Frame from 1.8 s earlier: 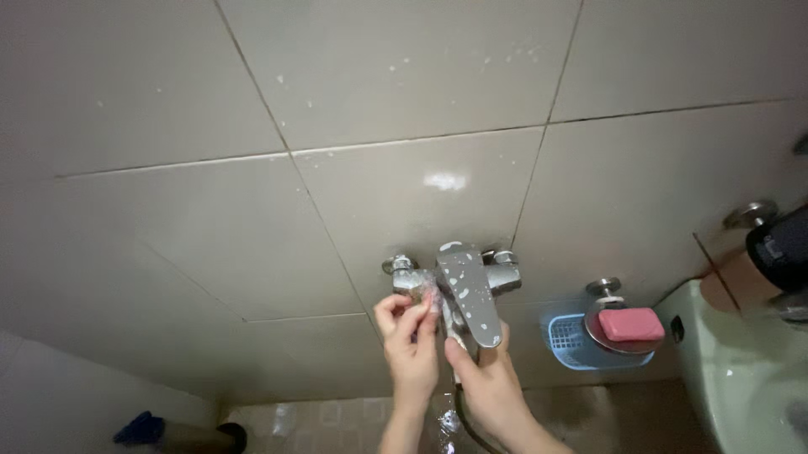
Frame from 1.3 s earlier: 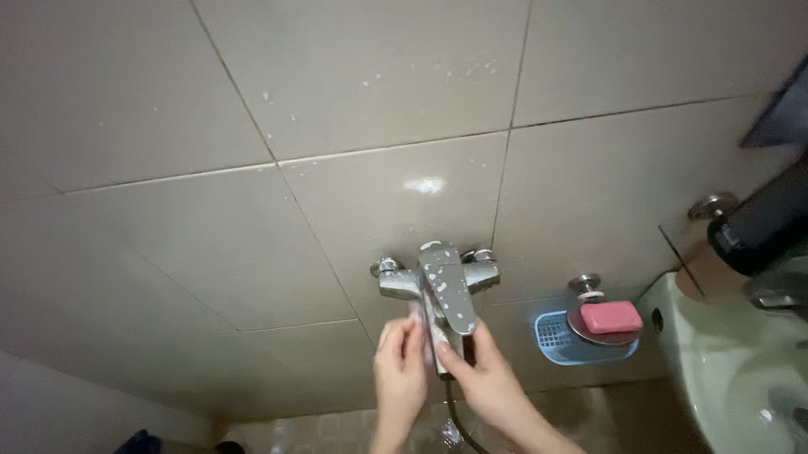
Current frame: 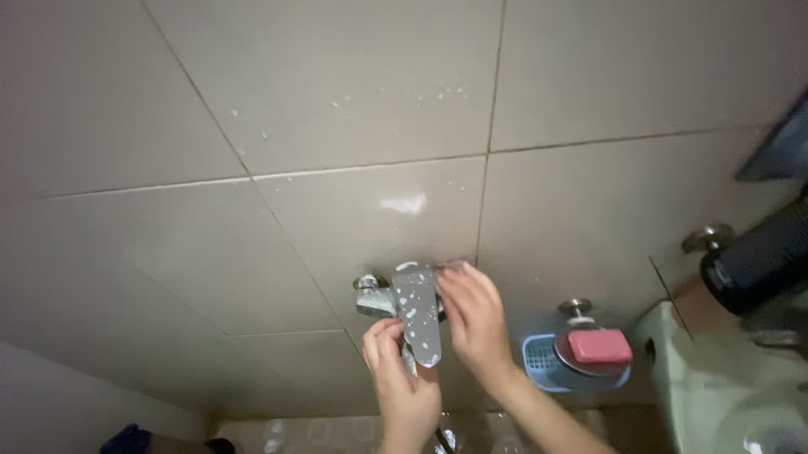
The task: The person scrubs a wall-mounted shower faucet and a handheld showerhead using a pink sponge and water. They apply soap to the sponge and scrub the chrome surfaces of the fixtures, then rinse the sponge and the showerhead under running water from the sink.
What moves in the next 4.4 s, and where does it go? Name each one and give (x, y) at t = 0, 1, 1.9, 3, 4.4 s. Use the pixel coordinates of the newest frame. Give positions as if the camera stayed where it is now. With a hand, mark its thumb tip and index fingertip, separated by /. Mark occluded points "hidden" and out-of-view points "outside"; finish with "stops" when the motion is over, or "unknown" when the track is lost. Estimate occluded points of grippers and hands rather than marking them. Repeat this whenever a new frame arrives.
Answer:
pink sponge: (451, 269) (439, 269) (449, 323) (411, 380) hidden
left hand: (426, 350)/(405, 326) (426, 345)/(404, 329) (422, 345)/(405, 326) (353, 348)/(390, 318) (441, 400)/(442, 381)
right hand: (447, 294)/(443, 276) (473, 283)/(440, 271) (470, 295)/(436, 293) (420, 403)/(427, 356) (448, 379)/(443, 350)

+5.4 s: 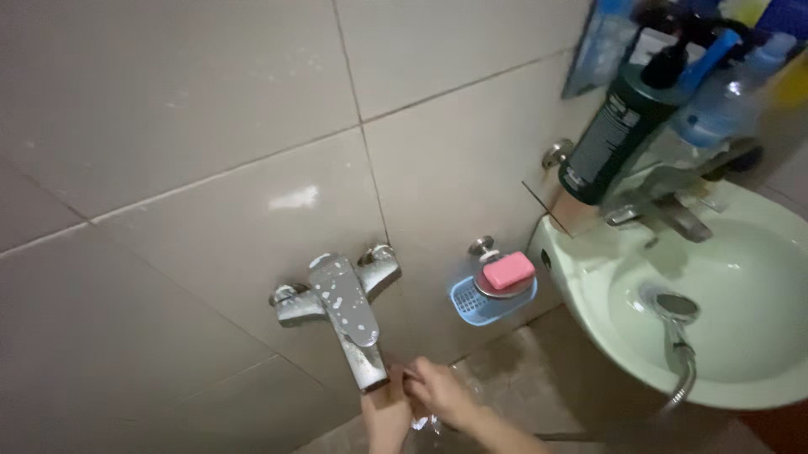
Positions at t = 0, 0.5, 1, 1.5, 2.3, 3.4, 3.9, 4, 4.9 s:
pink sponge: hidden hidden (462, 386) (459, 379) (663, 376) (631, 271) (651, 265) (651, 264) (645, 260)
metal shower hose: (631, 429) (634, 444) (498, 358) (529, 364) (690, 221) stops
left hand: (397, 372)/(398, 377) (421, 368)/(422, 367) (448, 362)/(452, 368) (448, 352)/(457, 366) (480, 362)/(487, 367) (624, 242)/(634, 245) (637, 247)/(649, 243) (629, 252)/(639, 246) (617, 271)/(606, 278)
right hand: (411, 386)/(415, 373) (428, 390)/(445, 382) (476, 380)/(493, 374) (523, 380)/(539, 384) (696, 357)/(664, 346) (629, 248)/(630, 248) (645, 224)/(636, 233) (640, 237)/(632, 239) (640, 248)/(631, 241)

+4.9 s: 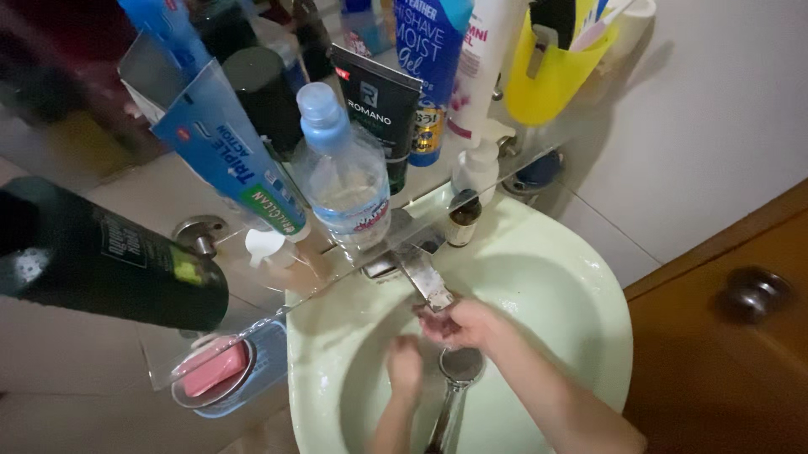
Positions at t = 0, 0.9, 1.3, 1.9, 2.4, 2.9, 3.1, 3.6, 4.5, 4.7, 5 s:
pink sponge: (438, 324) hidden hidden (441, 325) (446, 331) (438, 348) (438, 343) (439, 332) (438, 319) (437, 323) hidden
chrome handheld showerhead: (457, 381) (447, 399) (450, 399) (434, 410) (435, 415) (437, 414) (437, 412) (429, 409) (421, 403) (423, 396) (427, 404)
left hand: (415, 336)/(413, 339) (442, 443)/(440, 437) (452, 433)/(437, 431) (447, 414)/(440, 429) (450, 417)/(440, 432) (454, 421)/(447, 429) (452, 419)/(445, 427) (444, 393)/(441, 402) (428, 356)/(441, 381) (414, 346)/(433, 361) (426, 320)/(422, 323)
right hand: (432, 309)/(426, 299) (468, 352)/(462, 341) (462, 369)/(474, 372) (433, 309)/(425, 311) (444, 295)/(437, 311) (431, 334)/(443, 338) (451, 342)/(456, 336) (451, 311)/(428, 314) (453, 301)/(434, 301) (440, 303)/(436, 297) (427, 321)/(428, 311)

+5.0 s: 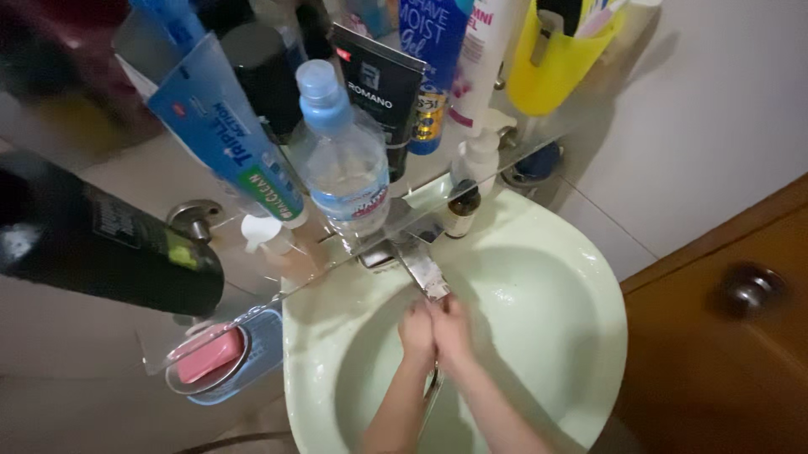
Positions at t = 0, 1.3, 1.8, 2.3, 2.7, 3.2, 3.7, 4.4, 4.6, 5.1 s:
pink sponge: hidden (447, 321) (469, 333) (494, 348) stops
chrome handheld showerhead: (433, 382) (433, 382) (443, 363) (450, 360) (436, 363) (461, 349) (445, 343) (437, 334) (441, 359) (464, 327)
metal shower hose: (240, 440) (240, 440) outside outside outside outside outside outside outside outside
chrome sink faucet lever: (413, 221) (421, 230) (437, 239) (437, 239) (423, 237) (413, 228) stops
left hand: (430, 306)/(426, 308) (418, 287)/(431, 239) (438, 404)/(426, 375) (426, 412)/(428, 394) (428, 384)/(432, 381) (465, 377)/(462, 366) (446, 378)/(445, 384) (438, 348)/(432, 353) (442, 365)/(434, 371) (454, 358)/(433, 350)
right hand: (432, 305)/(433, 296) (448, 276)/(424, 292) (490, 300)/(491, 312) (498, 257)/(481, 261) (484, 251)/(472, 241) (443, 297)/(449, 292) (434, 296)/(430, 304) (440, 307)/(445, 299) (430, 339)/(431, 340) (468, 299)/(475, 299)

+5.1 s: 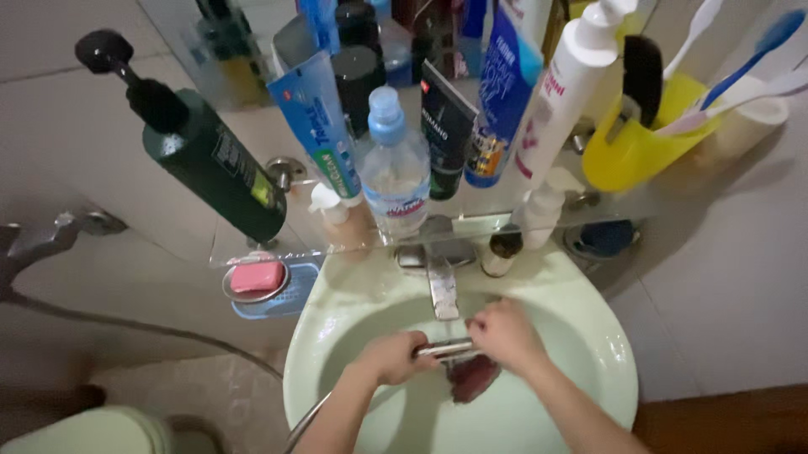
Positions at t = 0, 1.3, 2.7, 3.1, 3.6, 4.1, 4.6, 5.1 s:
chrome handheld showerhead: (454, 347) (528, 371) (412, 333) (417, 335) (454, 341) (542, 312) (567, 297) (567, 310)
metal shower hose: (177, 333) (211, 338) (145, 345) (162, 334) (165, 335) (197, 368) (193, 329) (197, 362)
left hand: (434, 368)/(422, 354) (437, 317)/(434, 302) (349, 358)/(333, 358) (380, 366)/(366, 371) (398, 354)/(391, 368) (443, 330)/(431, 324) (450, 337)/(442, 329) (455, 304)/(465, 260)
right hand: (471, 325)/(480, 330) (448, 330)/(450, 328) (445, 328)/(437, 313) (457, 309)/(444, 308) (461, 321)/(439, 334) (502, 305)/(503, 301) (486, 314)/(493, 304) (477, 325)/(479, 313)

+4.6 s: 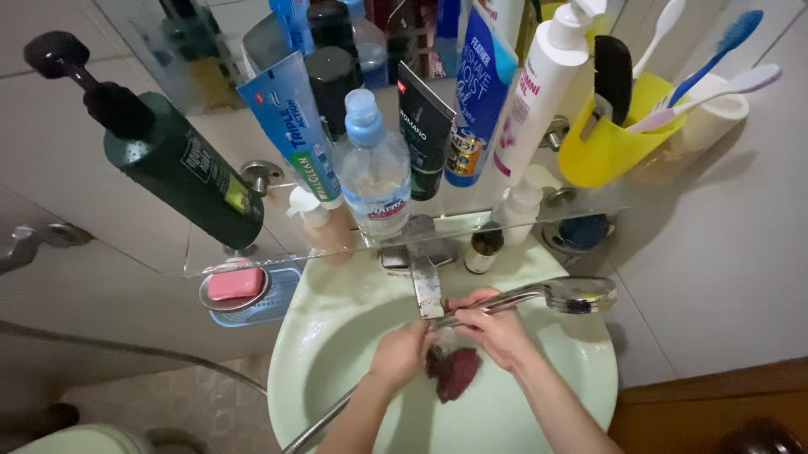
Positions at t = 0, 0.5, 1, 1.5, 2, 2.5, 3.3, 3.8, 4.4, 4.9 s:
chrome handheld showerhead: (543, 295) (544, 308) (419, 345) (297, 349) (190, 322) (119, 317) (101, 318) (108, 317) (132, 301) (121, 289)
metal shower hose: (158, 352) (166, 386) (72, 440) (128, 423) outside outside outside outside (3, 449) outside
chrome sink faucet lever: (424, 237) (418, 244) (343, 310) (343, 310) hidden hidden hidden hidden hidden hidden
left hand: (431, 341)/(422, 333) (433, 309)/(441, 265) (306, 424)/(329, 399) (18, 377)/(59, 371) outside outside outside outside outside outside
right hand: (465, 316)/(472, 305) (457, 328)/(458, 316) (308, 450)/(296, 407) (137, 414)/(144, 393) (50, 388)/(61, 369) outside/(2, 358) outside outside (20, 359)/(30, 343) (14, 364)/(19, 358)

